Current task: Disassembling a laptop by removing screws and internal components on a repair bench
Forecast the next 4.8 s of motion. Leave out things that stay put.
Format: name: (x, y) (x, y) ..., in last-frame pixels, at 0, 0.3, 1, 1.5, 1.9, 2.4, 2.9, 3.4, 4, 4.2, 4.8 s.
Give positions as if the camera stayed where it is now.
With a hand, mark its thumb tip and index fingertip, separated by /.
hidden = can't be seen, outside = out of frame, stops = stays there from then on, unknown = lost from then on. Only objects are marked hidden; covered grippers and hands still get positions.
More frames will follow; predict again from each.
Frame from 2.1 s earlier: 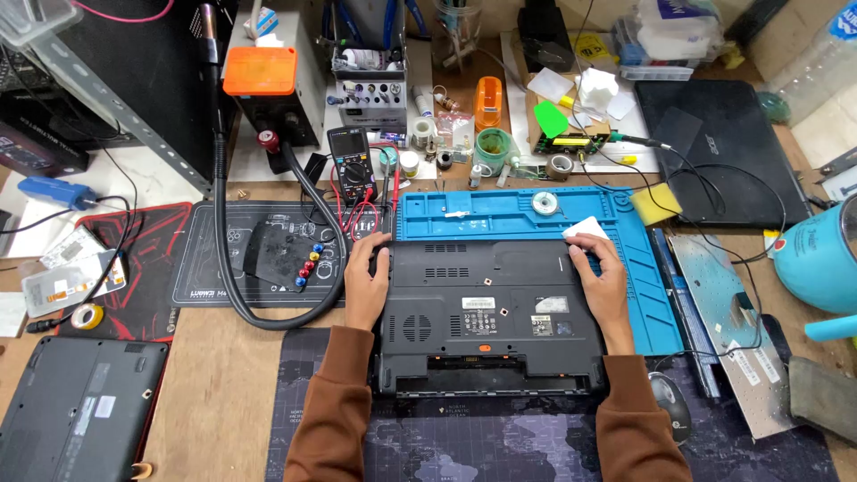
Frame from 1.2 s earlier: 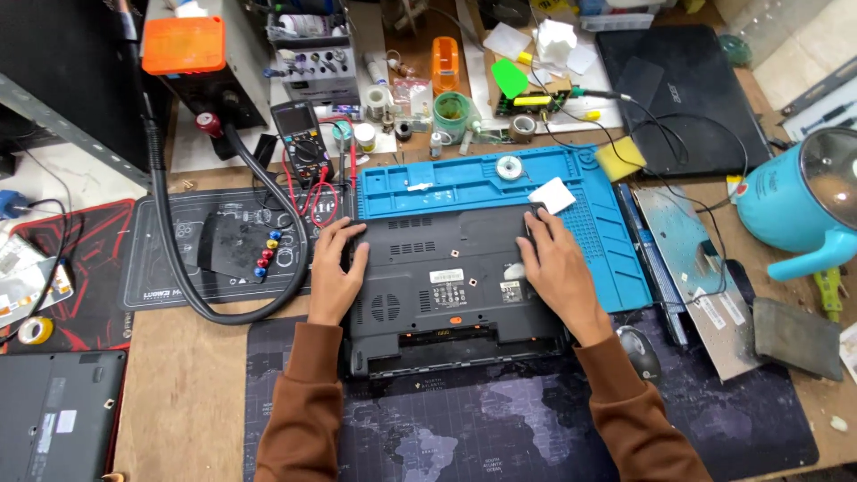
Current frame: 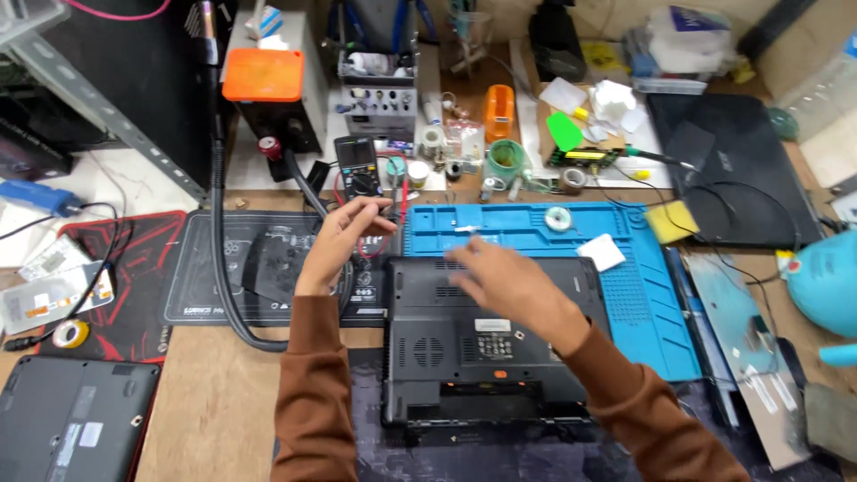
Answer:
dark blue precision screwdriver: hidden hidden (345, 114) (500, 222) (482, 283) (457, 274) (430, 260) (464, 275) (520, 289) (565, 328) (570, 344)
left hand: (375, 206)/(393, 198) (362, 201)/(380, 194) (363, 192)/(377, 184) (476, 260)/(467, 260) (476, 296)/(471, 290) (453, 291)/(454, 291) (440, 281)/(448, 286) (469, 282)/(475, 285) (507, 303)/(525, 285) (552, 332)/(558, 319) (564, 346)/(563, 339)
right hand: (456, 280)/(452, 262) (366, 155)/(353, 114) (340, 115)/(335, 105) (489, 227)/(493, 208) (482, 297)/(480, 281) (456, 285)/(455, 274) (432, 271)/(429, 266) (502, 333)/(507, 287) (656, 442)/(673, 416) (661, 448)/(670, 421) (651, 450)/(675, 419)

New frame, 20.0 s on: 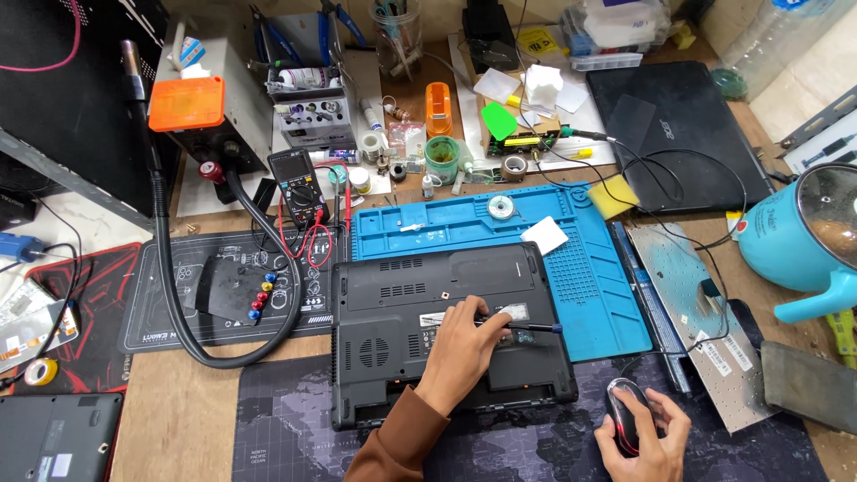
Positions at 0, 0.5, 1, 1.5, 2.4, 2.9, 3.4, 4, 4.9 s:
dark blue precision screwdriver: (509, 325) (508, 324) (508, 325) (508, 326) (472, 316) (397, 275) (362, 262) stops
left hand: (504, 326)/(504, 322) (504, 327)/(504, 321) (504, 326)/(502, 322) (504, 327)/(504, 321) (461, 322)/(465, 308) (399, 291)/(411, 277) (373, 273)/(382, 261) (367, 279)/(381, 273) (369, 279)/(374, 272)
right hand: (610, 424)/(617, 393) (608, 423)/(616, 392) (609, 426)/(618, 394) (606, 420)/(620, 389) (527, 371)/(547, 325) (399, 274)/(414, 242) (362, 259)/(356, 234) (352, 261)/(351, 248) (362, 264)/(357, 250)

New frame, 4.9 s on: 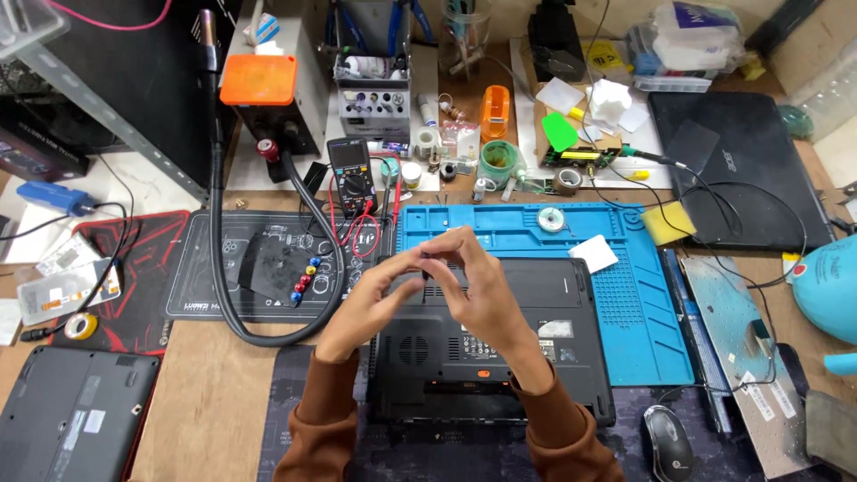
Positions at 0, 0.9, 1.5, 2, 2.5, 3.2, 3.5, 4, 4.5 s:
dark blue precision screwdriver: (424, 265) (426, 253) (424, 264) (430, 270) (442, 270) (512, 232) (538, 220) (552, 221) (475, 265)
left hand: (427, 279)/(432, 272) (433, 278)/(427, 271) (440, 288)/(433, 267) (428, 309)/(420, 288) (424, 305)/(420, 287) (422, 261)/(423, 257) (412, 220)/(413, 215) (397, 215)/(410, 210) (370, 335)/(367, 314)
right hand: (425, 264)/(424, 250) (417, 267)/(422, 246) (425, 262)/(423, 244) (424, 269)/(435, 247) (457, 256)/(467, 234) (544, 220)/(581, 199) (571, 210)/(607, 192) (585, 211)/(625, 192) (478, 269)/(474, 233)

